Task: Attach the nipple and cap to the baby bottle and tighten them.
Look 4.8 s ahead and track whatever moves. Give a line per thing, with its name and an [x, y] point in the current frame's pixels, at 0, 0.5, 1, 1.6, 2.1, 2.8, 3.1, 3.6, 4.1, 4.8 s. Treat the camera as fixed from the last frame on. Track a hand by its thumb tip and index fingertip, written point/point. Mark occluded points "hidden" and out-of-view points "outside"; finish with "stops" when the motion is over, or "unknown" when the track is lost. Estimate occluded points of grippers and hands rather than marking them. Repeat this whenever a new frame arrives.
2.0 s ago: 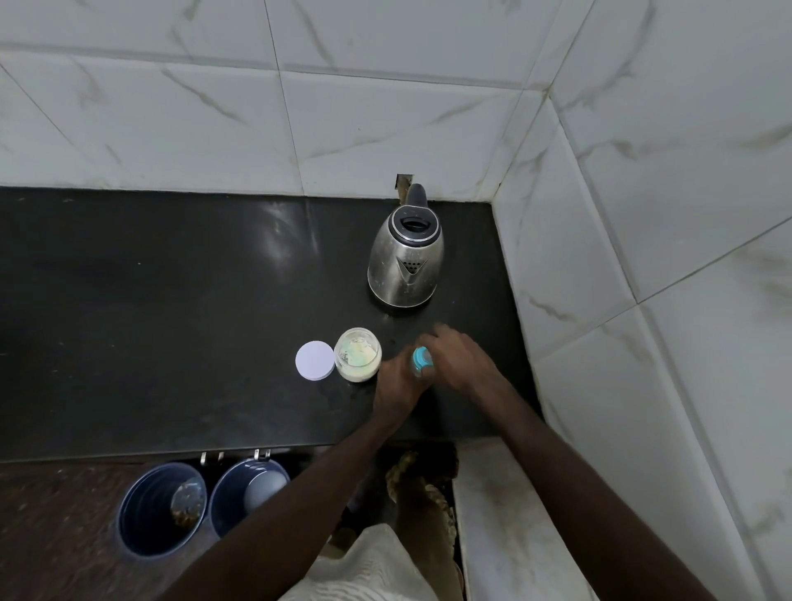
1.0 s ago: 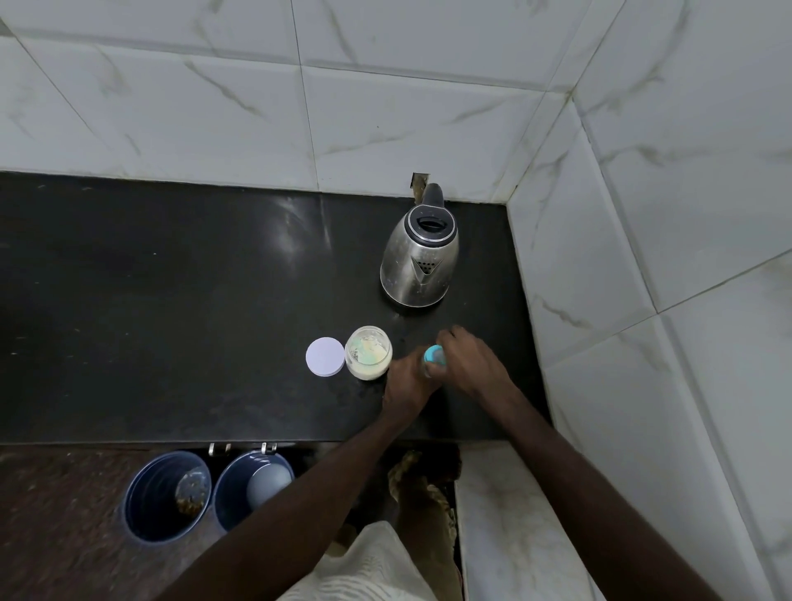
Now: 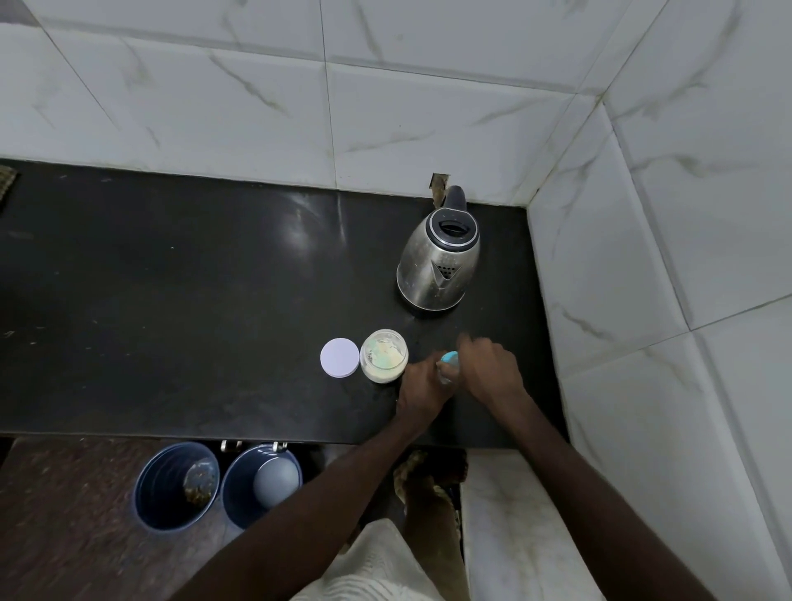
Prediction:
left hand: [460, 374]/[451, 361] [459, 373]/[451, 359] [462, 373]/[452, 358] [449, 374]/[442, 375] [446, 371]/[443, 370] [441, 373]/[441, 376] [444, 372]/[441, 373] [439, 373]/[439, 379] [451, 367]/[445, 365] [461, 380]/[446, 360]
right hand: [445, 365]/[463, 346] [448, 373]/[461, 337] [439, 366]/[461, 342] [440, 344]/[446, 348] [447, 346]/[456, 347] [447, 350]/[451, 349] [438, 345]/[447, 350] [445, 353]/[451, 352] [443, 349]/[457, 354] [468, 375]/[478, 356]

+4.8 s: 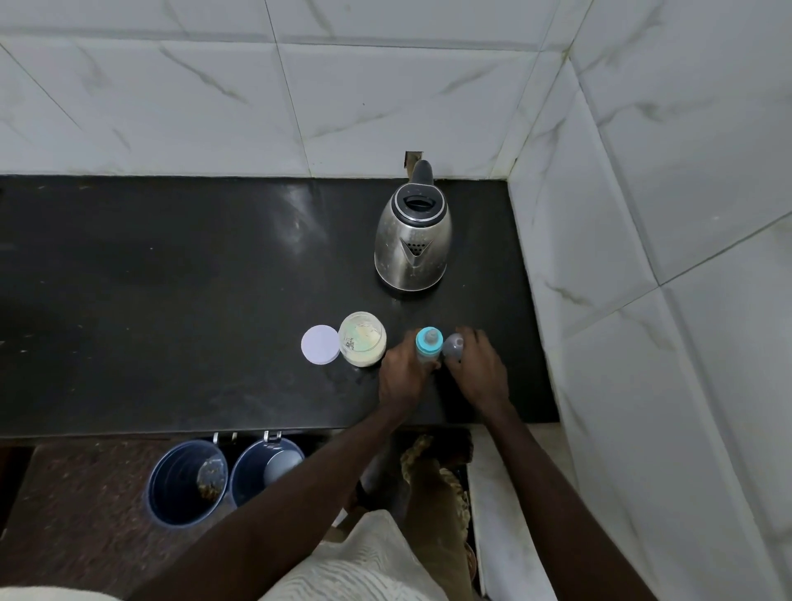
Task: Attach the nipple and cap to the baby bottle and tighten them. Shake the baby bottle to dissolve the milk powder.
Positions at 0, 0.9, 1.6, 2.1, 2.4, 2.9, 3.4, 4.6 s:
clear bottle cap: [454, 347] [427, 335] [428, 338] [430, 338] [429, 339] [430, 339] [429, 338] [436, 337]
left hand: [440, 357]/[424, 339] [431, 347]/[423, 336] [429, 345]/[424, 338] [427, 345]/[425, 335] [428, 347]/[426, 335] [427, 348]/[426, 336] [428, 350]/[423, 338] [421, 370]/[400, 349]
right hand: [448, 352]/[458, 333] [420, 346]/[429, 318] [422, 348]/[429, 319] [421, 360]/[428, 320] [420, 358]/[428, 320] [421, 354]/[430, 322] [421, 357]/[428, 322] [422, 360]/[432, 317]

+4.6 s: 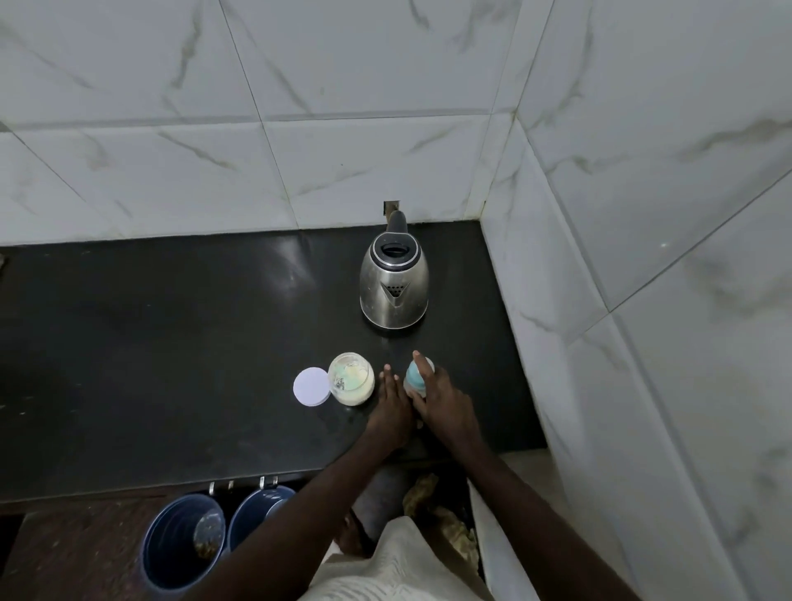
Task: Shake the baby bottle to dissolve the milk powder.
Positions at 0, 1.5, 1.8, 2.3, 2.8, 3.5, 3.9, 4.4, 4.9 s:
clear baby bottle: [413, 395] [440, 337] [435, 337] [441, 334] [434, 350] [444, 343] [462, 326] [434, 363] [431, 361]
bottle nipple with teal ring: [416, 383] [470, 321] [467, 319] [474, 317] [463, 328] [475, 324] [498, 314] [459, 335] [457, 335]
clear bottle cap: [420, 372] [485, 313] [483, 310] [491, 310] [476, 317] [492, 315] [517, 308] [470, 322] [468, 321]
left hand: [410, 404]/[389, 385] [427, 437]/[396, 371] [431, 438]/[396, 371] [416, 442]/[394, 367] [415, 443]/[394, 367] [416, 443]/[394, 365] [416, 443]/[392, 367] [418, 442]/[395, 365] [417, 444]/[401, 362]
right hand: [408, 395]/[415, 352] [445, 332]/[493, 299] [444, 329]/[493, 295] [448, 327]/[501, 292] [440, 343]/[486, 299] [452, 336]/[503, 298] [471, 321]/[527, 296] [441, 353]/[481, 302] [432, 358]/[471, 304]

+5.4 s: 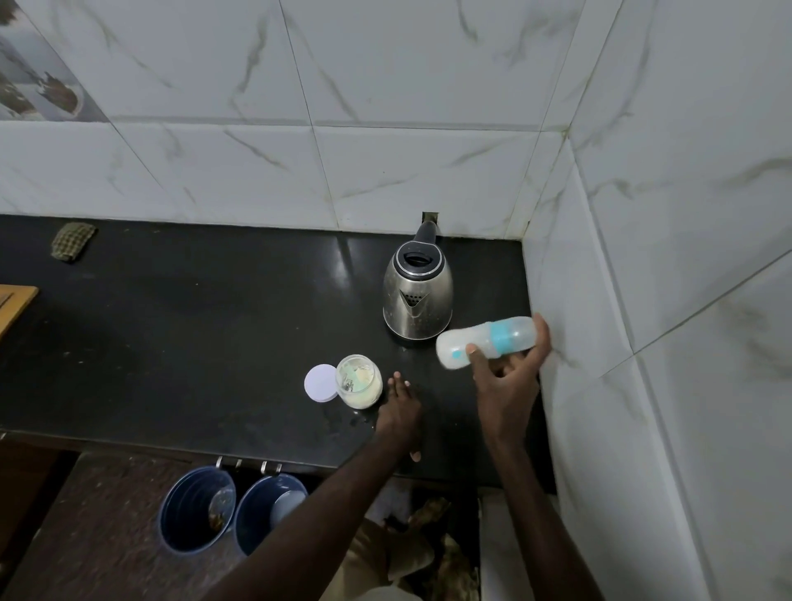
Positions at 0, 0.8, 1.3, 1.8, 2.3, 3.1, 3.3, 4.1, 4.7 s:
clear baby bottle: [463, 346] [429, 376] [437, 362] [442, 359] [425, 362] [460, 344] [416, 378] [473, 351] [460, 365]
bottle nipple with teal ring: [501, 337] [455, 352] [473, 346] [481, 347] [458, 341] [498, 337] [443, 352] [514, 344] [497, 353]
clear bottle cap: [522, 333] [469, 340] [490, 338] [499, 341] [474, 331] [518, 333] [457, 339] [534, 340] [516, 344]
right hand: [466, 350]/[527, 312] [435, 368]/[481, 322] [446, 357]/[502, 322] [455, 354]/[511, 328] [437, 352]/[488, 312] [468, 341]/[529, 320] [422, 371]/[466, 320] [485, 347]/[543, 329] [473, 357]/[530, 330]

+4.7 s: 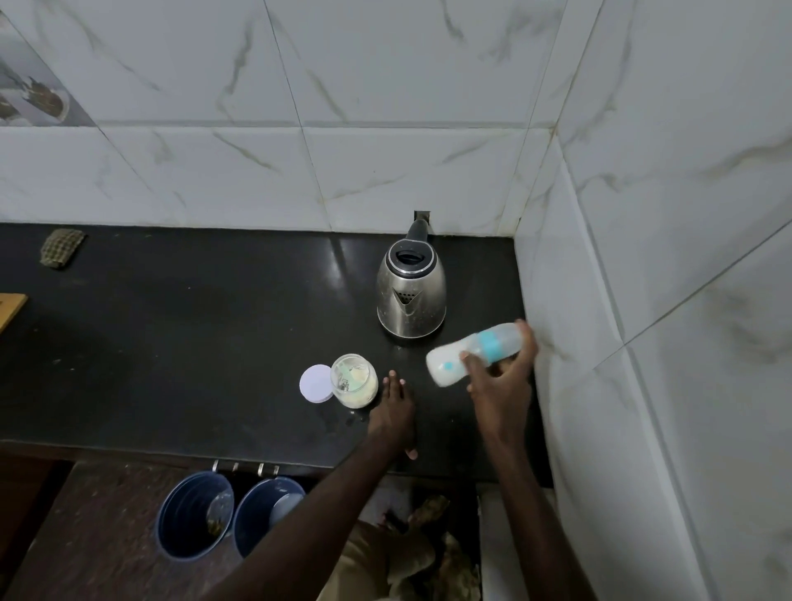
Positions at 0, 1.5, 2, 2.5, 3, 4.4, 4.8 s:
clear baby bottle: [454, 361] [456, 368] [439, 376] [443, 373] [446, 367] [433, 389] [443, 371]
bottle nipple with teal ring: [490, 347] [493, 357] [471, 357] [475, 354] [466, 347] [456, 358] [477, 348]
clear bottle cap: [509, 338] [511, 351] [486, 349] [491, 344] [477, 334] [469, 343] [493, 338]
right hand: [467, 352]/[522, 324] [466, 362]/[520, 337] [449, 368]/[497, 333] [452, 369]/[499, 327] [451, 380]/[476, 316] [445, 373]/[488, 328] [457, 359]/[510, 331]

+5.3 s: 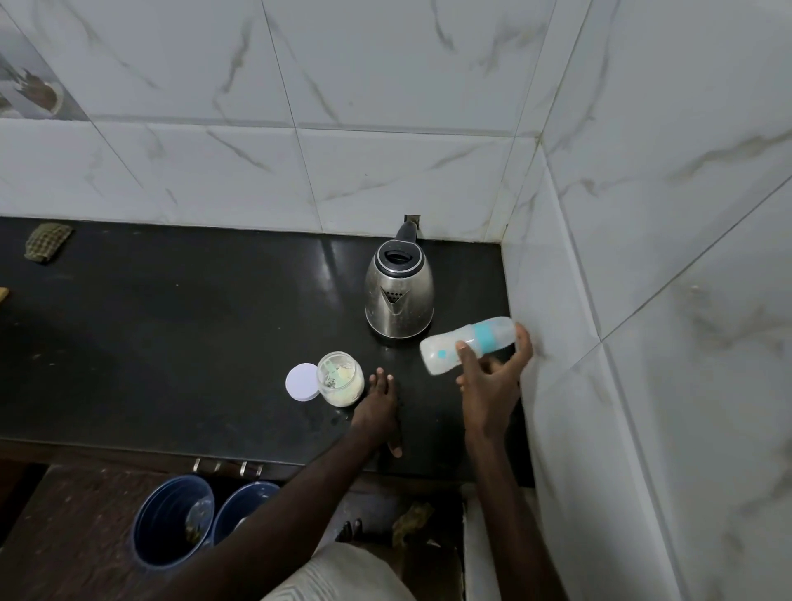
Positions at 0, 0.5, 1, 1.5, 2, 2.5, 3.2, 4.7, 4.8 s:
clear baby bottle: [447, 351] [412, 378] [430, 354] [429, 361] [420, 378] [447, 350] [439, 367] [415, 384] [417, 380]
bottle nipple with teal ring: [484, 337] [438, 352] [466, 339] [464, 345] [443, 352] [482, 340] [477, 357] [443, 361] [445, 357]
clear bottle cap: [502, 331] [452, 340] [485, 330] [482, 338] [456, 339] [503, 333] [497, 351] [457, 350] [460, 347]
right hand: [463, 344]/[517, 329] [424, 366]/[468, 331] [446, 347]/[501, 327] [444, 354]/[497, 332] [429, 368]/[468, 327] [458, 347]/[514, 330] [451, 365]/[511, 349] [426, 372]/[474, 341] [429, 370]/[475, 338]

